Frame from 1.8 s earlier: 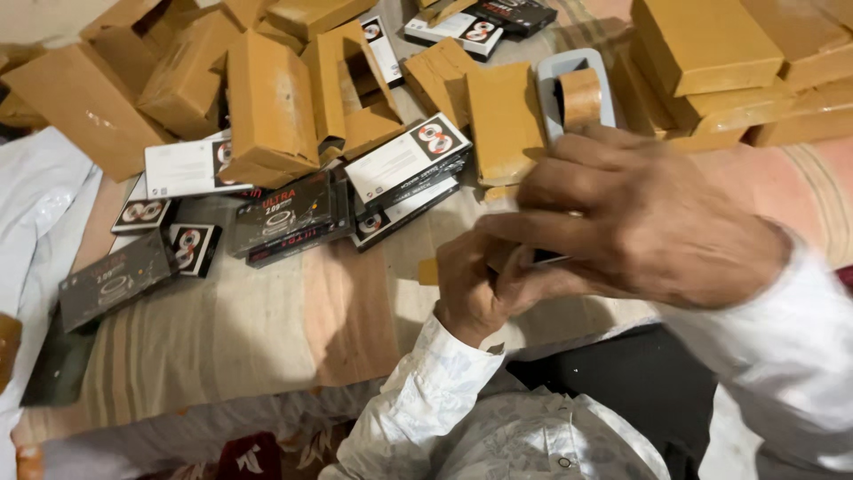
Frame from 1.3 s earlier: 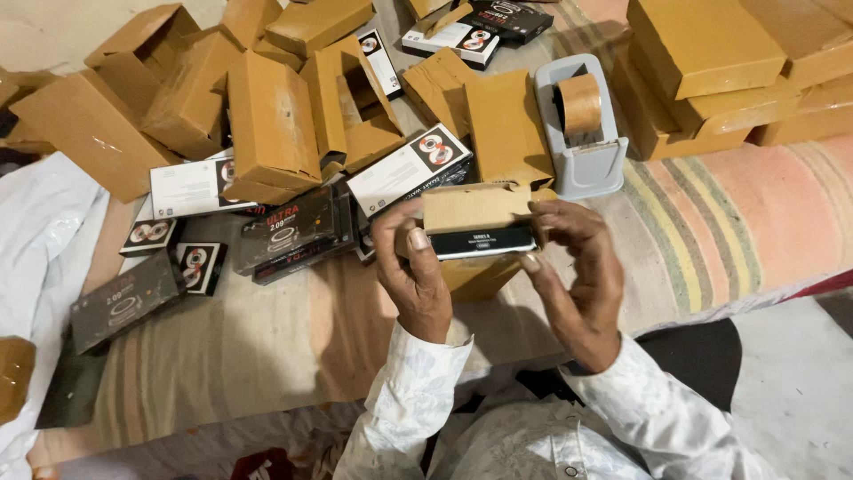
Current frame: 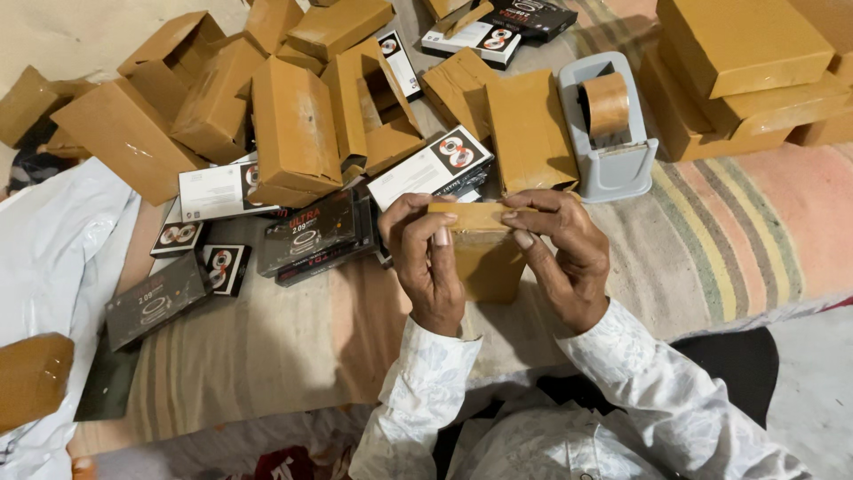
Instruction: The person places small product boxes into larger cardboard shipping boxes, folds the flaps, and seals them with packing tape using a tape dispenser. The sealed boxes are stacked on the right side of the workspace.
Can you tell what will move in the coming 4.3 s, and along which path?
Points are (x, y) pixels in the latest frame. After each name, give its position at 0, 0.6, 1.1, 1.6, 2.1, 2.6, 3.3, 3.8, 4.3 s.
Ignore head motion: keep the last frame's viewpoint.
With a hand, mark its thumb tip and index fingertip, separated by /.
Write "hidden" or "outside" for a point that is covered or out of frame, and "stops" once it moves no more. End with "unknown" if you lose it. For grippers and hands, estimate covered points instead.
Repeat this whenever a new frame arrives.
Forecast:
flat brown cardboard box: (480, 247) (536, 216) (513, 233) (507, 234) (509, 233) (510, 231) (482, 285) (481, 288) (488, 251)
left hand: (440, 232)/(449, 218) (568, 256)/(529, 178) (573, 266)/(575, 199) (562, 263)/(574, 192) (567, 264)/(575, 190) (574, 257)/(574, 190) (539, 325)/(522, 217) (538, 326)/(524, 219) (542, 268)/(444, 205)
right hand: (522, 235)/(509, 220) (627, 235)/(577, 224) (632, 127)/(647, 119) (606, 109)/(631, 87) (618, 161)/(646, 152) (607, 175)/(618, 183) (568, 265)/(549, 227) (547, 284)/(538, 228) (545, 301)/(561, 225)

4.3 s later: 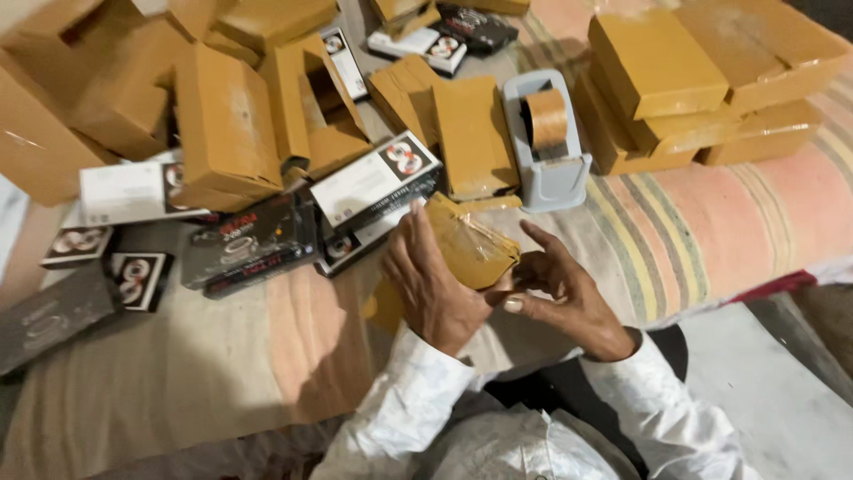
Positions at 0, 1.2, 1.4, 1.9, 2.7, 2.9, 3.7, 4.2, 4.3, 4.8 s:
flat brown cardboard box: (456, 253) (479, 242) (487, 242) (491, 236) (491, 240) (515, 225) (460, 262) (478, 274) (473, 278) (483, 279)
left hand: (507, 271)/(415, 206) (493, 230)/(450, 198) (495, 233)/(454, 196) (508, 235)/(464, 221) (456, 209)/(484, 190) (502, 207)/(514, 155) (402, 196)/(393, 215) (439, 243)/(428, 235) (441, 242)/(430, 234) (469, 277)/(432, 229)
right hand: (512, 303)/(524, 228) (529, 210)/(508, 189) (536, 209)/(518, 197) (498, 212)/(523, 205) (543, 183)/(545, 160) (566, 182)/(545, 165) (506, 211)/(513, 223) (469, 255)/(480, 236) (492, 257)/(505, 241) (506, 327)/(516, 268)

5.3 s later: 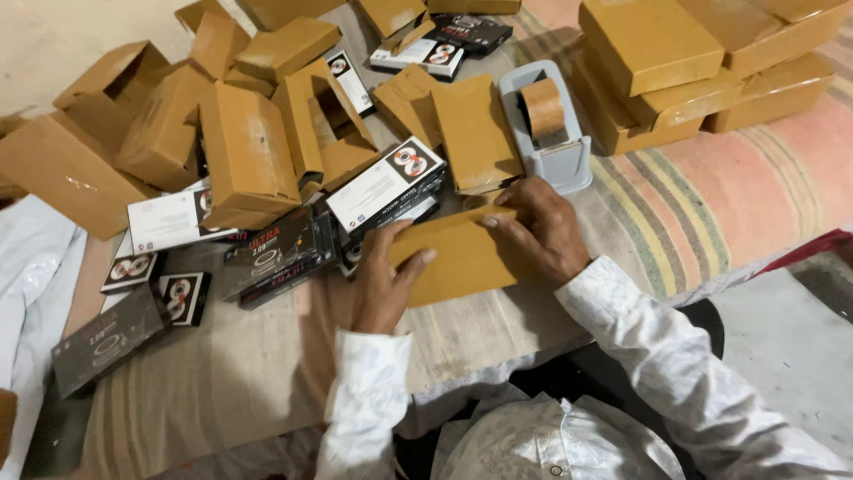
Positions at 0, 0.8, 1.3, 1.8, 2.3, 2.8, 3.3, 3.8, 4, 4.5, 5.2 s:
flat brown cardboard box: (457, 256) (462, 240) (468, 242) (453, 257) (438, 264) (417, 246) outside (659, 29) stops
brown cardboard box with top flaps: (324, 123) (324, 123) (324, 123) (324, 123) (324, 123) (324, 123) (324, 123) (324, 123) (324, 123) (324, 111) (458, 204)
left hand: (430, 255)/(407, 226) (439, 226)/(418, 234) (446, 242)/(410, 218) (464, 287)/(431, 248) (456, 287)/(424, 253) (378, 297)/(364, 267) (425, 289)/(416, 278) (431, 282)/(421, 273) (416, 253)/(414, 246) (378, 135)/(356, 140) (515, 274)/(494, 274)
right hand: (496, 224)/(508, 205) (475, 220)/(487, 207) (463, 279)/(479, 201) (472, 274)/(485, 216) (486, 303)/(478, 222) (497, 297)/(493, 217) (709, 34)/outside (624, 130)/(644, 97) (509, 235)/(507, 216) (483, 248)/(484, 236) (557, 200)/(533, 188)

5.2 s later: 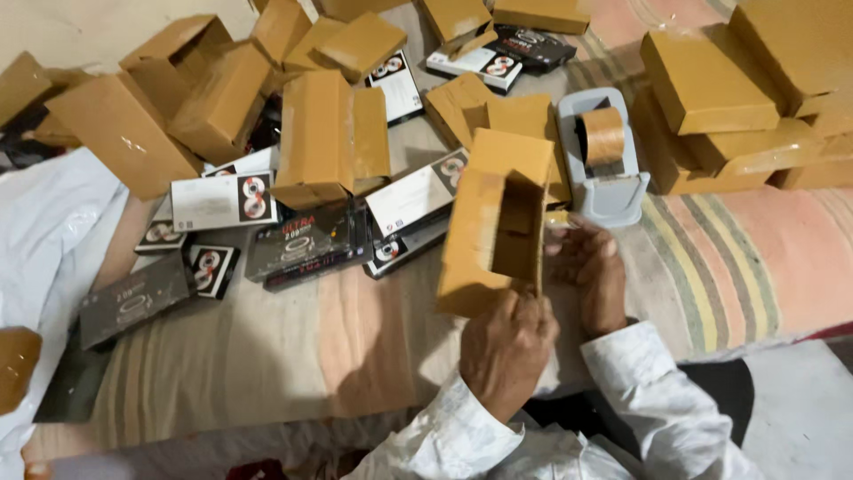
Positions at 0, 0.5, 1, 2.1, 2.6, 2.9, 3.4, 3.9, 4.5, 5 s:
brown cardboard box with top flaps: (496, 224) (501, 238) (508, 279) (497, 293) (508, 305) (508, 302) (494, 292) (482, 290) (477, 304) (493, 268)
black Ultra smartwatch box with white back: (416, 195) (416, 195) (416, 195) (437, 186) (373, 134) (446, 233) (487, 279) (481, 297) (478, 308) (489, 282)
left hand: (553, 307)/(530, 303) (528, 295)/(500, 283) (529, 315)/(497, 308) (429, 228)/(413, 176) (387, 191)/(359, 153) (465, 276)/(453, 243) (478, 276)/(436, 224) (475, 257)/(453, 255) (415, 234)/(391, 204) (388, 251)/(401, 237)
right hand: (600, 234)/(574, 218) (529, 264)/(558, 197) (569, 287)/(557, 247) (521, 364)/(532, 276) (530, 369)/(542, 262) (531, 350)/(541, 255) (536, 332)/(522, 248) (527, 336)/(534, 245) (553, 293)/(547, 263) (563, 240)/(566, 218)

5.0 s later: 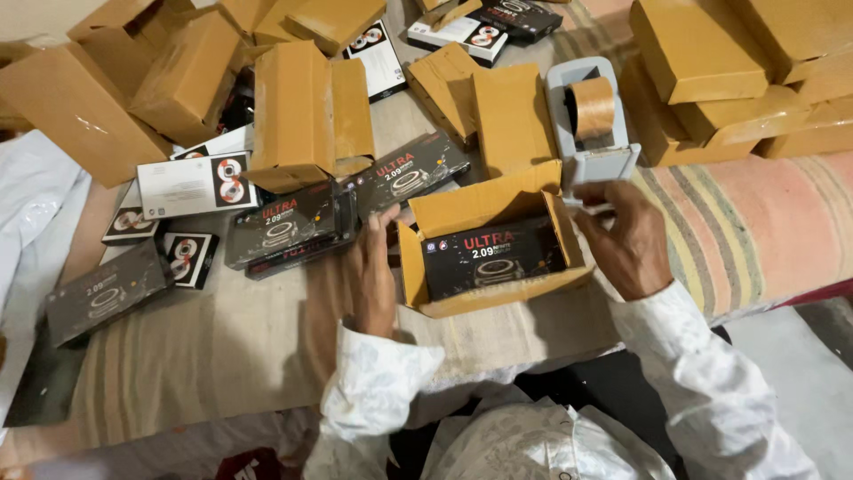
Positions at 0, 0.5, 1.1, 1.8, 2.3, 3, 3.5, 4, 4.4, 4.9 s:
brown cardboard box with top flaps: (490, 244) (492, 250) (503, 254) (499, 246) (490, 241) (492, 241) (491, 236) (494, 247) (511, 257) (512, 253)
left hand: (385, 226)/(398, 212) (444, 235)/(419, 196) (533, 320)/(502, 242) (529, 266)/(524, 220) (577, 229)/(563, 195) (573, 220)/(575, 191) (579, 216)/(567, 190) (559, 223)/(545, 183) (481, 207)/(457, 185) (464, 212)/(452, 198)
right hand: (567, 213)/(570, 190) (560, 271)/(559, 247) (567, 241)/(553, 221) (633, 182)/(650, 175) (594, 117)/(610, 106) (615, 171)/(639, 158) (599, 169)/(602, 183) (607, 220)/(613, 220) (562, 251)/(549, 180) (503, 233)/(487, 177)

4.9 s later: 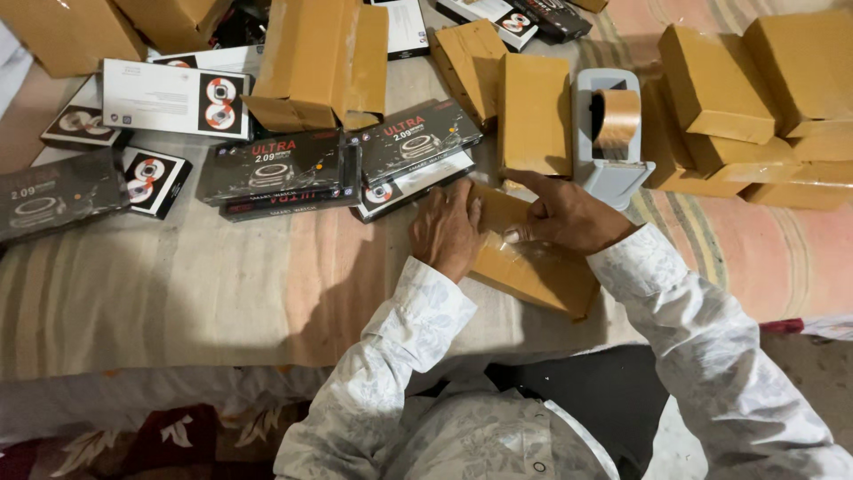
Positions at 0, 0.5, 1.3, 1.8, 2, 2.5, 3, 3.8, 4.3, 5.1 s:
brown cardboard box with top flaps: (520, 253) (523, 252) (525, 250) (532, 250) (531, 253) (537, 255) (534, 262) (524, 258) (509, 258) (527, 247)
left hand: (479, 202)/(467, 185) (478, 202)/(463, 189) (505, 221)/(461, 182) (461, 199)/(452, 212) (460, 206)/(451, 206) (576, 259)/(571, 209) (531, 293)/(531, 217) (494, 222)/(484, 203) (498, 212)/(481, 218) (522, 290)/(483, 215)
right hand: (518, 231)/(510, 171) (503, 241)/(514, 183) (579, 254)/(606, 202) (440, 296)/(476, 204) (455, 299)/(496, 203) (524, 294)/(572, 235) (548, 296)/(562, 249) (560, 227)/(571, 210) (516, 215)/(519, 210) (611, 227)/(612, 208)

